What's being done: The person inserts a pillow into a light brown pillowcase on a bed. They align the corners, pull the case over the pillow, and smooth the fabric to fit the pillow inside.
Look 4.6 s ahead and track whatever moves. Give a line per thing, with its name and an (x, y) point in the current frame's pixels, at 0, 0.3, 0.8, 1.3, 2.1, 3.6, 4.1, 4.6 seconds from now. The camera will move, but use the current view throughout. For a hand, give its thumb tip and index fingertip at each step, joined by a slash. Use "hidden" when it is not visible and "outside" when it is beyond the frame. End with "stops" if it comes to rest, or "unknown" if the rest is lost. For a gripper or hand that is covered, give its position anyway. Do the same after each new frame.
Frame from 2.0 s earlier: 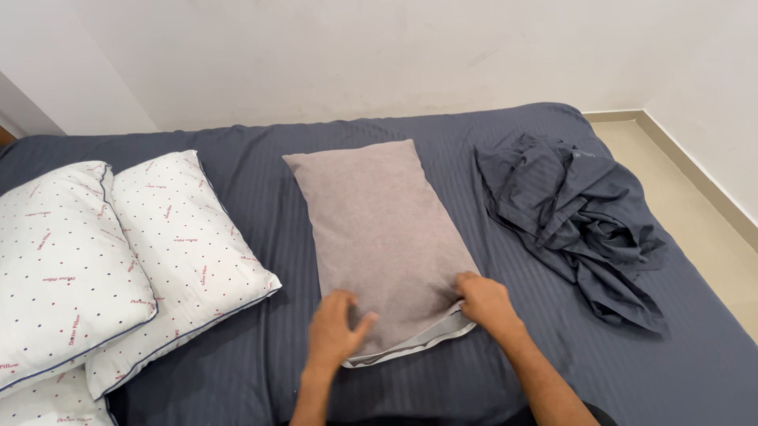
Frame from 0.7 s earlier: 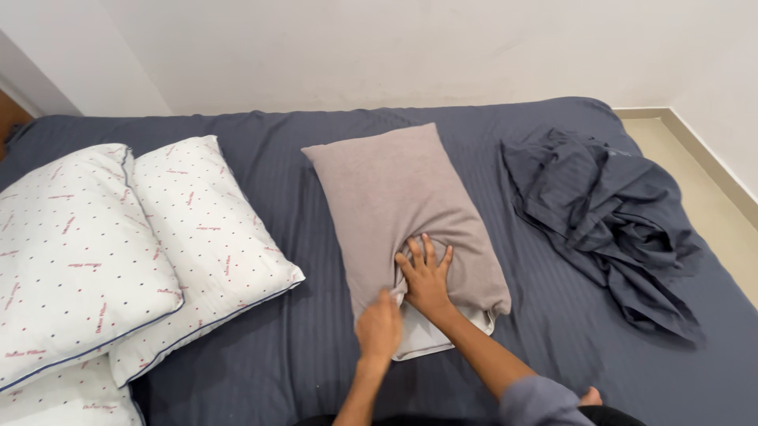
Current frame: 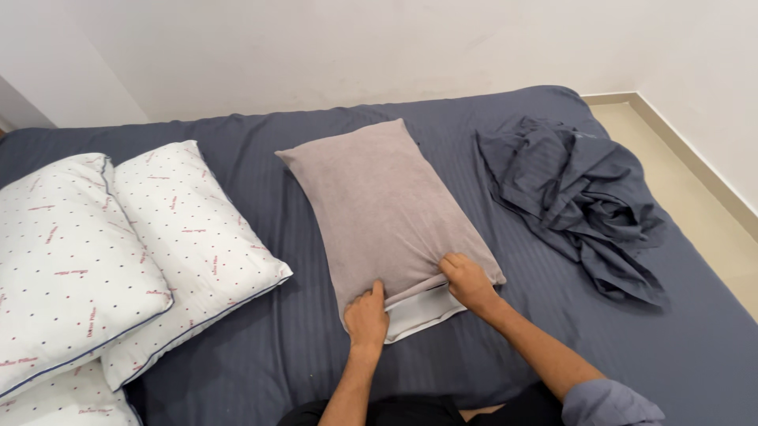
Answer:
pillow in light brown pillowcase: (385, 221) (393, 215) (394, 225) (395, 220) (401, 229) (397, 223) (398, 229) (397, 202)
left hand: (377, 306)/(379, 290) (378, 312)/(381, 298) (362, 313)/(365, 295) (351, 317)/(353, 308) (347, 329)/(348, 318) (419, 260)/(403, 232) (384, 269)/(334, 256) (373, 250)/(346, 225)
right hand: (450, 279)/(438, 268) (444, 296)/(436, 293) (496, 287)/(491, 285) (472, 290)/(464, 281) (503, 296)/(500, 283) (422, 258)/(418, 233) (448, 250)/(477, 232) (457, 218)/(467, 200)

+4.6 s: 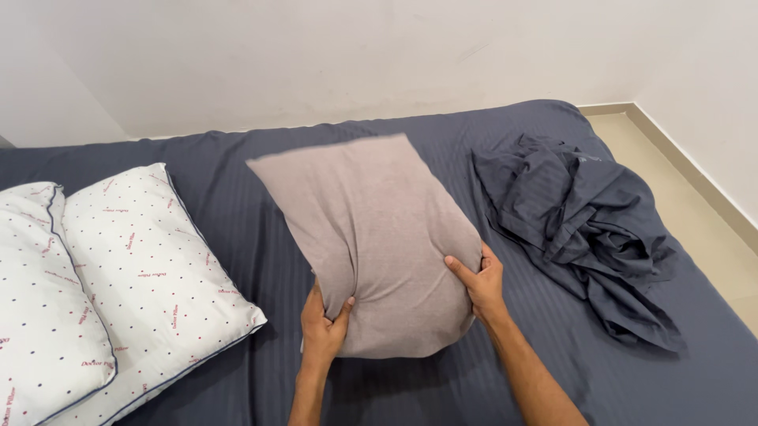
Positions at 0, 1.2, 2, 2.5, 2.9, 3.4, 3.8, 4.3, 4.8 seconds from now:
pillow in light brown pillowcase: (377, 243) (359, 252) (378, 258) (382, 257) (378, 258) stops
left hand: (351, 297)/(320, 269) (364, 350)/(352, 346) (476, 339)/(470, 337) (472, 342)/(467, 340) (454, 346)/(451, 346) (454, 344)/(450, 345) (448, 344)/(444, 345) (406, 355)/(402, 355) (392, 362)/(388, 362)
right hand: (446, 259)/(457, 235) (471, 320)/(476, 310) (474, 328)/(473, 333) (478, 332)/(484, 337) (483, 330)/(486, 333) (466, 357)/(466, 337) (462, 344)/(473, 336) (463, 342)/(477, 335) (435, 363)/(435, 337)

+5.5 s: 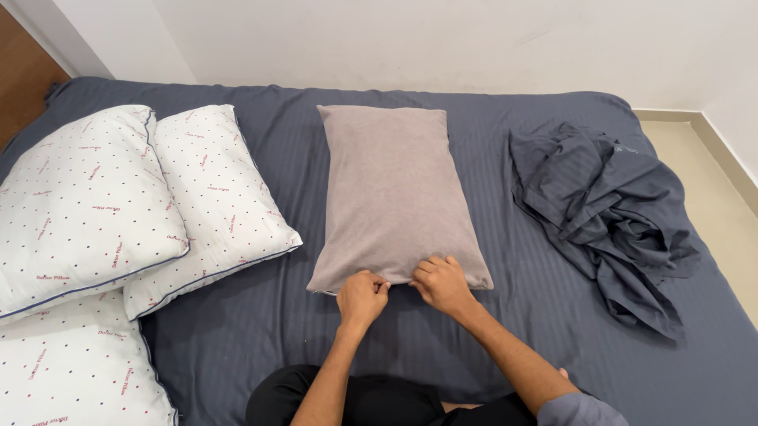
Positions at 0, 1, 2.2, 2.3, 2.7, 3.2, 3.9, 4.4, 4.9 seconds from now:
pillow in light brown pillowcase: (394, 195) (399, 223) (396, 216) (396, 216) (401, 220) (405, 262) stops
left hand: (389, 283)/(385, 285) (312, 322)/(302, 313) (411, 248)/(392, 219) (403, 262)/(381, 233) (378, 271)/(338, 251) (359, 299)/(329, 257) (422, 257)/(401, 226) stops
right hand: (412, 284)/(417, 279) (423, 330)/(426, 324) (415, 246)/(415, 225) (416, 259)/(421, 233) (460, 263)/(482, 251) (482, 291)/(495, 268) (431, 267)/(431, 242) (496, 221)/(502, 210) (552, 214)/(562, 227)

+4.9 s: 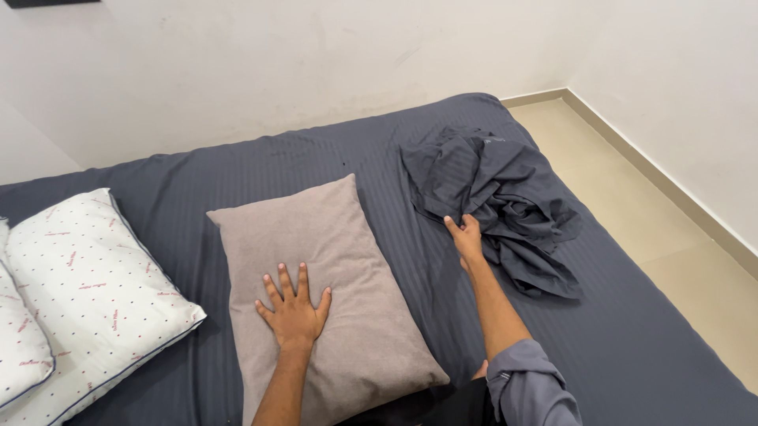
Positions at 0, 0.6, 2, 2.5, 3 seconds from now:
dark grey striped pillowcase: (495, 198) (437, 228) (308, 325) (310, 257) (306, 262)
left hand: (328, 291)/(302, 266) (328, 300)/(296, 272) (85, 272)/(99, 259) (344, 340)/(314, 288) (266, 334)/(274, 326)
right hand: (442, 214)/(457, 223) (329, 337)/(316, 281) (393, 278)/(387, 263) (377, 296)/(376, 263) (378, 274)/(382, 261)

